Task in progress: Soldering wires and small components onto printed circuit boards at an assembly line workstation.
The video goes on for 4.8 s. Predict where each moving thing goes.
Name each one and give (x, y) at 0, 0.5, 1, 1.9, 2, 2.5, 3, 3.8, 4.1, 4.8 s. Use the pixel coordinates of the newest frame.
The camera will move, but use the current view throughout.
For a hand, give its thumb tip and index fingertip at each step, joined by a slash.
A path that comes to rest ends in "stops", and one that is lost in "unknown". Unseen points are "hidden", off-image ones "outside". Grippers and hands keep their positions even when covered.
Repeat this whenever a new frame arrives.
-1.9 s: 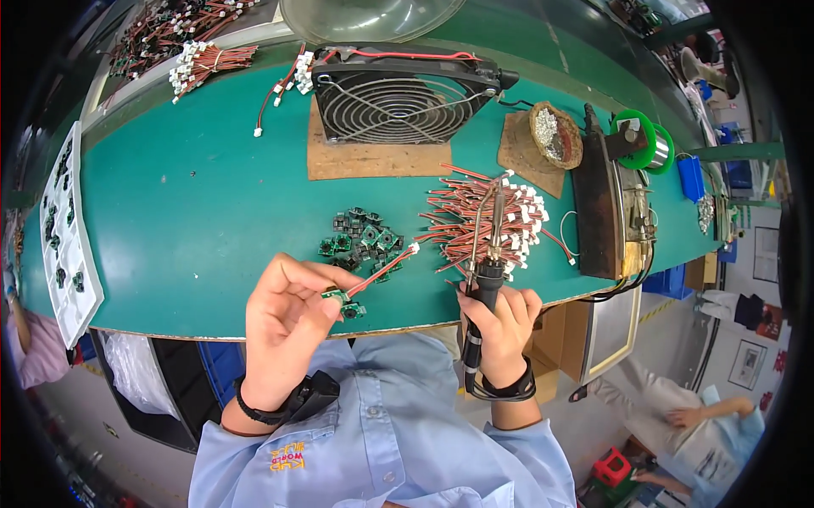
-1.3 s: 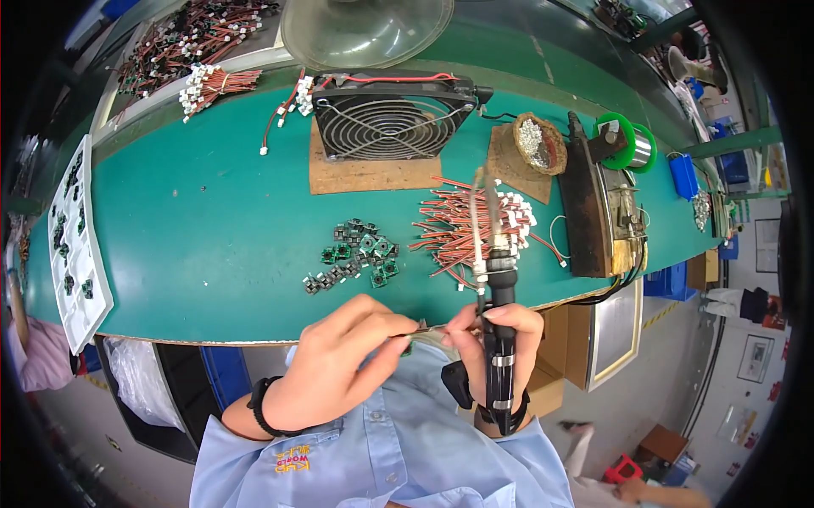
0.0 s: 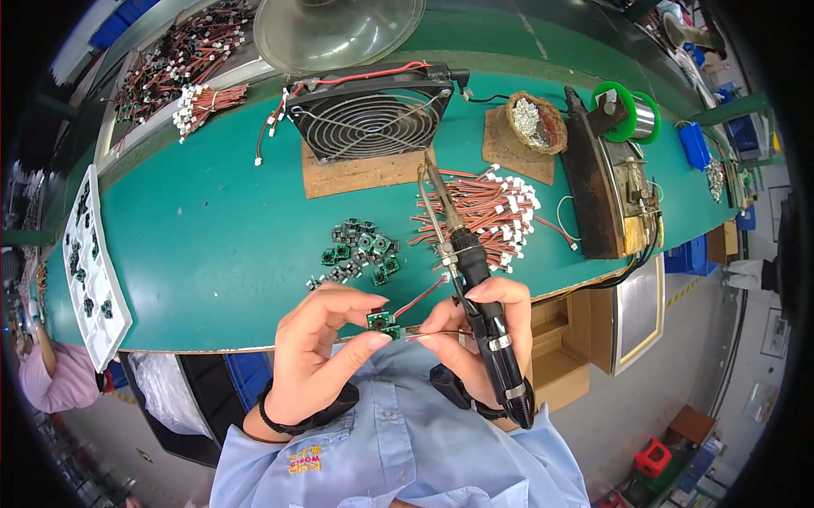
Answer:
black soldering iron with solder feed tube: (471, 260) (455, 264) (438, 266) (429, 263) (431, 264) (431, 267) (429, 268) (424, 273) (425, 274) (500, 314)
small green circuit board with attached lead: (384, 324) (380, 329) (374, 325) (371, 328) (373, 328) (369, 330) (371, 333) (374, 336) (376, 339) (342, 276)
red-black wire with white plug: (439, 333) (425, 343) (406, 351) (395, 349) (397, 350) (392, 352) (394, 354) (397, 359) (396, 361) (401, 265)
left hand: (378, 339)/(372, 298) (368, 330)/(385, 298) (354, 317)/(385, 297) (350, 323)/(377, 298) (352, 324)/(379, 298) (349, 329)/(370, 301) (354, 329)/(373, 302) (359, 332)/(381, 309) (358, 333)/(377, 315) (336, 282)/(333, 273)
right hand: (419, 341)/(469, 290) (409, 347)/(456, 299) (389, 357)/(438, 314) (387, 354)/(431, 310) (392, 354)/(434, 308) (391, 358)/(434, 313) (388, 361)/(433, 315) (405, 359)/(422, 317) (403, 359)/(420, 318) (463, 383)/(516, 323)

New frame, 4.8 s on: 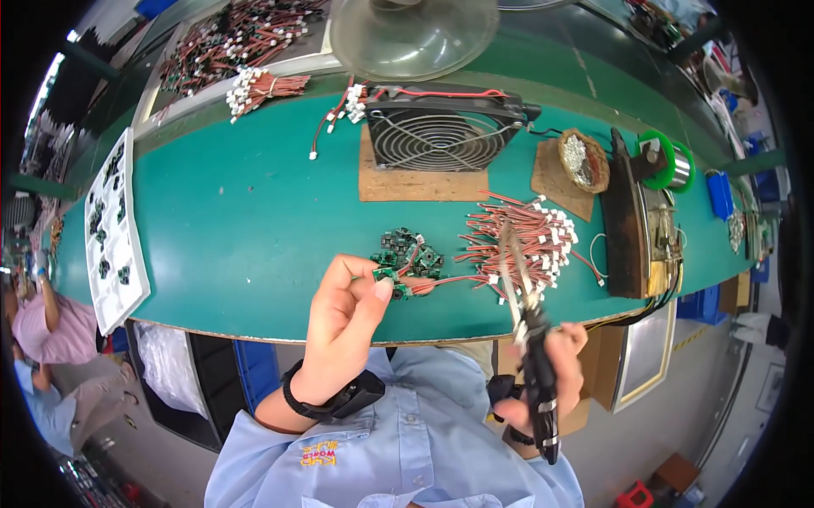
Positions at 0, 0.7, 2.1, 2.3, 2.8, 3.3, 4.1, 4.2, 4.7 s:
black soldering iron with solder feed tube: (535, 337) (477, 377) (482, 376) (483, 376) (482, 377) (483, 384) (584, 285) (583, 296) (574, 288)
small green circuit board with attached lead: (392, 282) (390, 288) (395, 290) (395, 290) (394, 291) (395, 292) (357, 305) (295, 279) (220, 228)
red-black wire with white plug: (450, 279) (439, 272) (442, 272) (442, 271) (445, 272) (449, 275) (429, 295) (365, 268) (251, 217)
left hand: (385, 287)/(382, 279) (385, 293)/(373, 288) (391, 296)/(380, 291) (392, 296)/(381, 291) (390, 300)/(381, 289) (389, 297)/(384, 280) (344, 305)/(351, 294) (285, 282)/(294, 269) (217, 226)/(215, 235)
right hand: (493, 397)/(549, 346) (463, 412)/(478, 384) (466, 412)/(484, 383) (466, 412)/(484, 383) (468, 419)/(489, 383) (464, 422)/(488, 391) (559, 293)/(582, 273) (555, 299)/(575, 285) (550, 293)/(569, 280)

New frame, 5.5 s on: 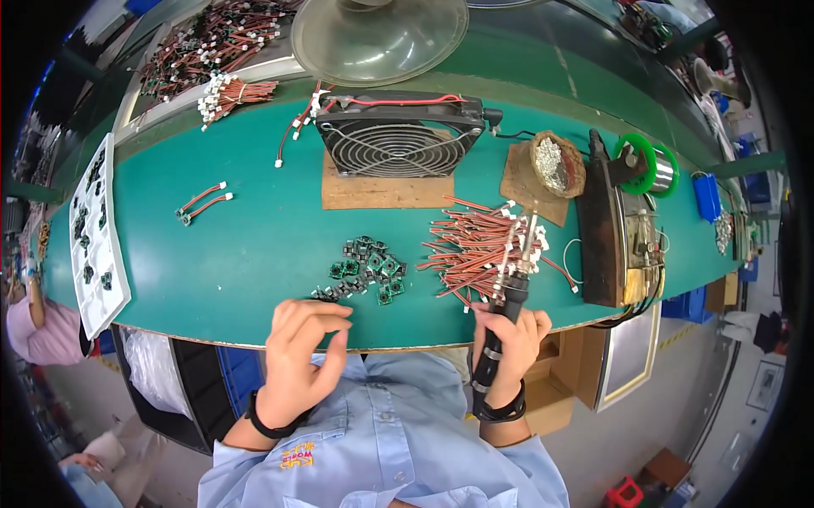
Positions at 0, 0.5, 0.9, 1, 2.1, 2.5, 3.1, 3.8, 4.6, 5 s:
black soldering iron with solder feed tube: (513, 298) (496, 294) (473, 317) (466, 321) (477, 310) (480, 310) (461, 307) (457, 299) (483, 301) (473, 293)
red-black wire with white plug: hidden (444, 303) (420, 353) (416, 356) (421, 362) (419, 365) (420, 364) (428, 359) (450, 355) (437, 353)
left hand: (335, 333)/(340, 330) (376, 336)/(378, 322) (394, 358)/(398, 349) (396, 361)/(399, 354) (396, 365)/(397, 358) (392, 365)/(393, 359) (395, 370)/(400, 363) (392, 364)/(399, 358) (319, 310)/(303, 290) (318, 325)/(318, 299)
right hand: (486, 312)/(490, 314) (454, 321)/(461, 327) (420, 368)/(439, 354) (422, 365)/(439, 357) (431, 368)/(462, 354) (437, 367)/(466, 353) (419, 373)/(444, 351) (418, 362)/(445, 337) (435, 362)/(474, 340) (427, 360)/(468, 337)

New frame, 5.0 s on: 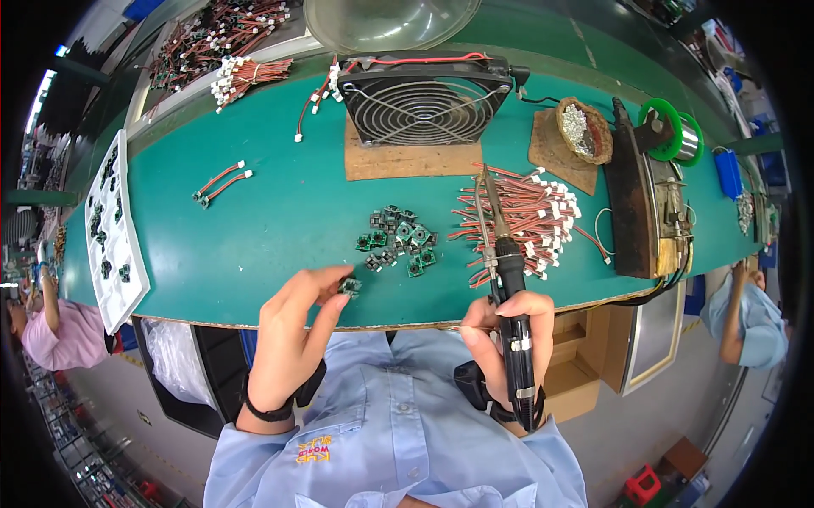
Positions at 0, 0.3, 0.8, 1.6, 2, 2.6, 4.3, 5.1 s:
black soldering iron with solder feed tube: (509, 263) (502, 263) (492, 261) (486, 277) (482, 275) (482, 275) (479, 264) (472, 253)
red-black wire with white plug: (473, 329) (462, 334) (457, 340) (445, 352) (443, 351) (445, 349) (447, 342) (447, 334)
small green circuit board: (350, 286) (412, 320) (418, 344) (410, 345) (411, 344) (410, 343) hidden (413, 331)
left hand: (346, 303)/(345, 275) (400, 326)/(412, 294) (400, 337)/(419, 318) stops
right hand: (462, 336)/(505, 310) (451, 337)/(498, 308) (435, 346)/(486, 315) (422, 357)/(471, 334) (422, 357)/(467, 332) (421, 356)/(471, 329) (430, 345)/(471, 322) (425, 339)/(463, 315)

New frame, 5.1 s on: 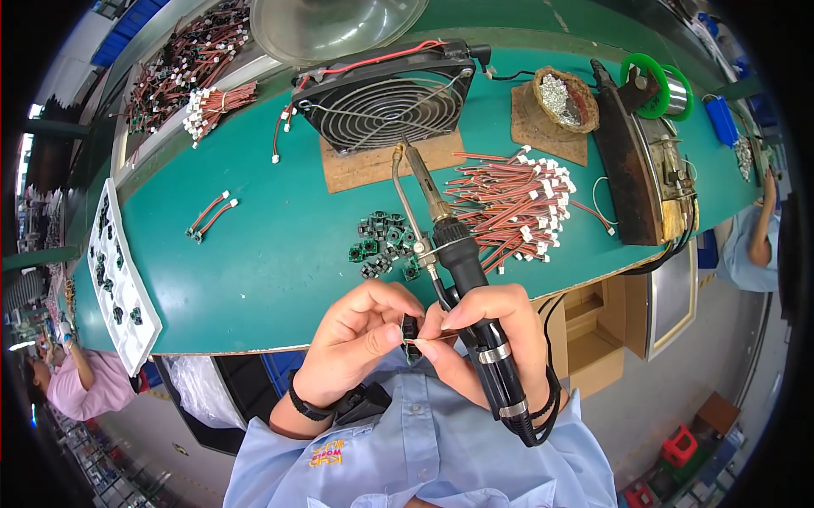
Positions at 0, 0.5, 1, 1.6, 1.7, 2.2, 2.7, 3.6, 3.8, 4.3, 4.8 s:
black soldering iron with solder feed tube: (457, 250) (448, 258) (449, 265) (448, 263) (446, 263) (441, 267) (481, 239) (483, 370) (514, 370) (481, 371) (474, 366)
red-black wire with white plug: (443, 337) (436, 345) (434, 353) (436, 352) (436, 351) (437, 352) (445, 320) (414, 252) (421, 268) (422, 257) (419, 252)
small green circuit board: (410, 337) (404, 341) (400, 348) (401, 348) (401, 348) (403, 357) (407, 335) (376, 287) (374, 296) (381, 294) (378, 289)
left hand: (394, 334)/(409, 310) (389, 340)/(402, 318) (386, 350)/(396, 326) (386, 348)/(399, 325) (386, 350)/(399, 327) (390, 355)/(395, 334) (402, 337)/(390, 321) (369, 283)/(355, 283) (364, 289)/(352, 287) (379, 291)/(361, 287) (381, 291)/(361, 285)
right hand: (422, 344)/(454, 317) (415, 353)/(444, 327) (409, 361)/(445, 336) (411, 361)/(447, 336) (410, 360)/(446, 334) (418, 359)/(444, 333) (432, 331)/(461, 300) (472, 413)/(486, 382) (482, 417)/(511, 389) (471, 413)/(488, 384) (463, 407)/(473, 381)

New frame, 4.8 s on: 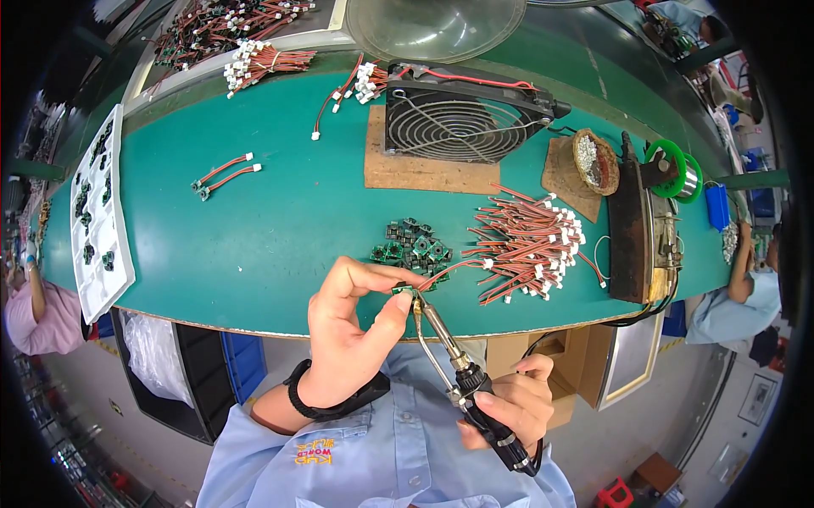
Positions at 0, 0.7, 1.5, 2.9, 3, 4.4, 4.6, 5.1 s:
black soldering iron with solder feed tube: (473, 382) (473, 378) (469, 384) (501, 269) (505, 269) (508, 293) (524, 289) (519, 286)
red-black wire with white plug: (454, 267) (451, 265) (452, 263) (398, 265) (398, 264) hidden hidden (468, 312)
small green circuit board: (406, 293) (407, 292) (404, 295) (351, 302) (353, 301) hidden (437, 336) (432, 329)
left hand: (408, 296)/(389, 286) (409, 298)/(391, 289) (404, 300)/(387, 289) (344, 299)/(324, 291) (345, 299)/(325, 289) (439, 341)/(439, 335) (437, 343)/(444, 328) (426, 331)/(434, 297)
right hand: (454, 420)/(475, 396) (454, 416)/(476, 391) (450, 418)/(471, 396) (495, 304)/(489, 290) (496, 303)/(490, 291) (460, 336)/(491, 338) (465, 339)/(507, 332) (457, 346)/(507, 335)

